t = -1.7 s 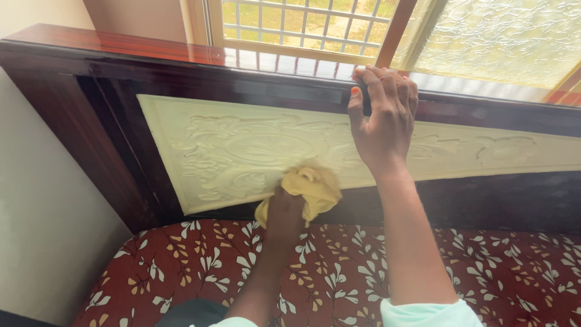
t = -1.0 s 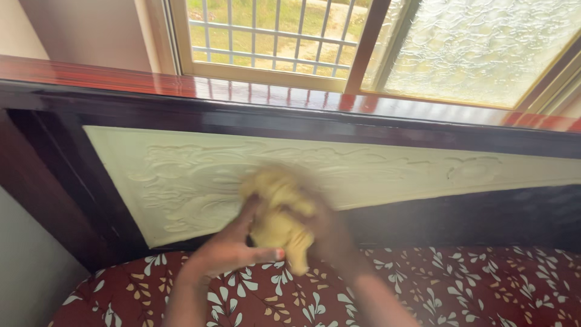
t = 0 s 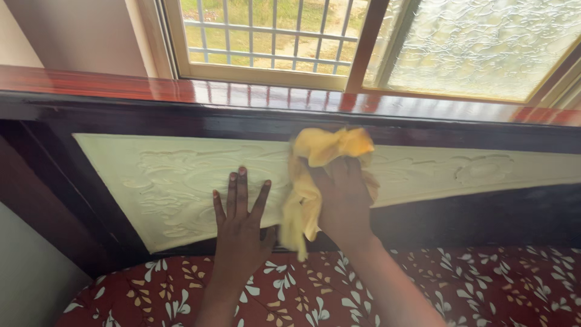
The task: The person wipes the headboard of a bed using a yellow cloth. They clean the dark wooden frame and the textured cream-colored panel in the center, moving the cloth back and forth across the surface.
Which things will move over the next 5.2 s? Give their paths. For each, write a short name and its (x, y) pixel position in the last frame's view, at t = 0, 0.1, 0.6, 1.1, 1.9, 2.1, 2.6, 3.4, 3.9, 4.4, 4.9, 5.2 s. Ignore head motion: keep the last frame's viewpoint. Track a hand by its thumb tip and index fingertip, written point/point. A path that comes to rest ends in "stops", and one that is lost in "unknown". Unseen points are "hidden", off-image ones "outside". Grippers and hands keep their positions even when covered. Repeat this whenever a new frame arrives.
yellow cloth: (322, 173) (318, 179) (329, 199) (318, 195) (309, 206) (360, 193) (310, 187) (348, 189) (429, 194) (259, 272) (449, 191) (357, 212)
left hand: (274, 228)/(267, 180) (273, 228)/(267, 180) (280, 224)/(275, 188) (277, 222)/(271, 188) (278, 226)/(270, 191) (273, 224)/(267, 190) (279, 226)/(269, 191) (250, 218)/(215, 171) (247, 218)/(217, 171) stops
right hand: (315, 192)/(311, 159) (323, 197)/(309, 170) (341, 206)/(329, 163) (325, 191)/(322, 150) (319, 209)/(309, 185) (378, 190)/(374, 176) (303, 220)/(297, 208) (326, 202)/(331, 182) (405, 199)/(422, 187) (279, 236)/(272, 228) (451, 193)/(467, 195) (348, 206)/(355, 199)

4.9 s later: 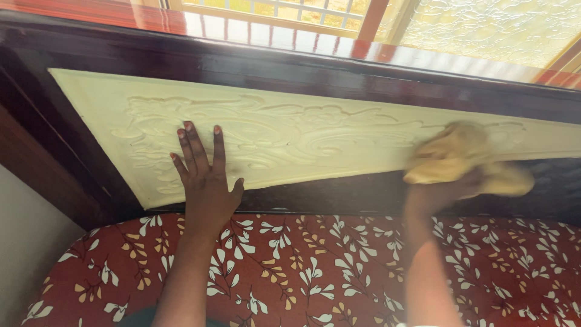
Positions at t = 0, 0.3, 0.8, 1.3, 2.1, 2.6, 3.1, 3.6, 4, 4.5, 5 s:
yellow cloth: (458, 161) (361, 178) (304, 162) (266, 175) (319, 179) (362, 148) (437, 146) (295, 184) (436, 156) (328, 168) (388, 174)
left hand: (241, 180)/(216, 126) (244, 180)/(218, 127) (280, 187)/(293, 170) (255, 176)/(248, 161) (288, 203)/(302, 175) (237, 174)/(190, 122) (230, 177)/(190, 126) (229, 179)/(191, 128) (231, 177)/(189, 128) (231, 183)/(192, 134) (233, 180)/(195, 133)
right hand: (461, 163)/(476, 166) (351, 172)/(360, 165) (336, 170)/(322, 149) (345, 188)/(325, 169) (325, 180)/(329, 155) (330, 182)/(346, 147) (414, 140)/(458, 129) (314, 202)/(289, 186) (410, 151)/(465, 160) (332, 172)/(342, 155) (374, 171)/(418, 169)

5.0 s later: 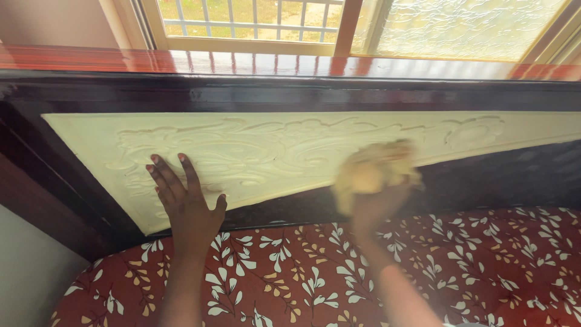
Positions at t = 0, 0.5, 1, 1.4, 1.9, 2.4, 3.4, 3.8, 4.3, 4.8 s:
yellow cloth: (374, 173) (278, 212) (35, 146) (215, 150) (82, 168) (245, 187) (172, 195) (140, 213) (225, 191) (143, 233)
left hand: (224, 196)/(181, 154) (280, 243)/(261, 179) (56, 142)/outside (238, 185)/(237, 150) (130, 176)/(67, 159) (248, 201)/(265, 189) (187, 205)/(184, 188) (176, 211)/(127, 216) (219, 214)/(227, 189) (164, 212)/(134, 212)
right hand: (360, 171)/(402, 165) (282, 209)/(280, 180) (265, 20)/(271, 30) (262, 43)/(273, 64) (263, 44)/(274, 69) (263, 47)/(271, 68) (272, 57)/(277, 81) (262, 58)/(277, 59) (261, 55)/(275, 57) (267, 51)/(276, 57)

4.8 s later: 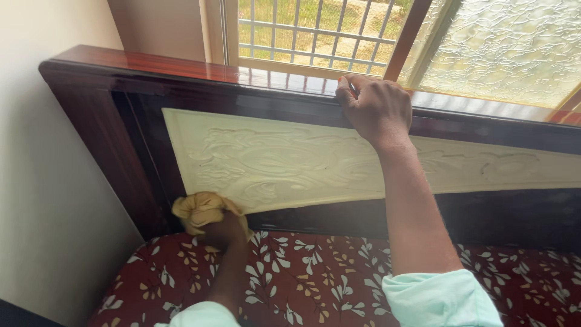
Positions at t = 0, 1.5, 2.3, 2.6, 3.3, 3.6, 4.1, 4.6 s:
yellow cloth: (207, 213) (134, 220) (73, 65) (274, 85) (241, 69) (262, 88) (361, 96) (410, 90)
left hand: (225, 199)/(203, 195) (144, 205)/(110, 210) (115, 44)/(72, 41) (319, 80)/(299, 62) (271, 54)/(235, 40) (292, 76)/(259, 56) (384, 44)/(383, 52) (350, 67)/(334, 60)
right hand: (344, 79)/(346, 84) (345, 76)/(349, 81) (342, 83)/(347, 85) (344, 88)/(348, 93) (351, 84)/(349, 89) (348, 83)/(350, 89) (373, 126)/(386, 93) (407, 116)/(433, 68)

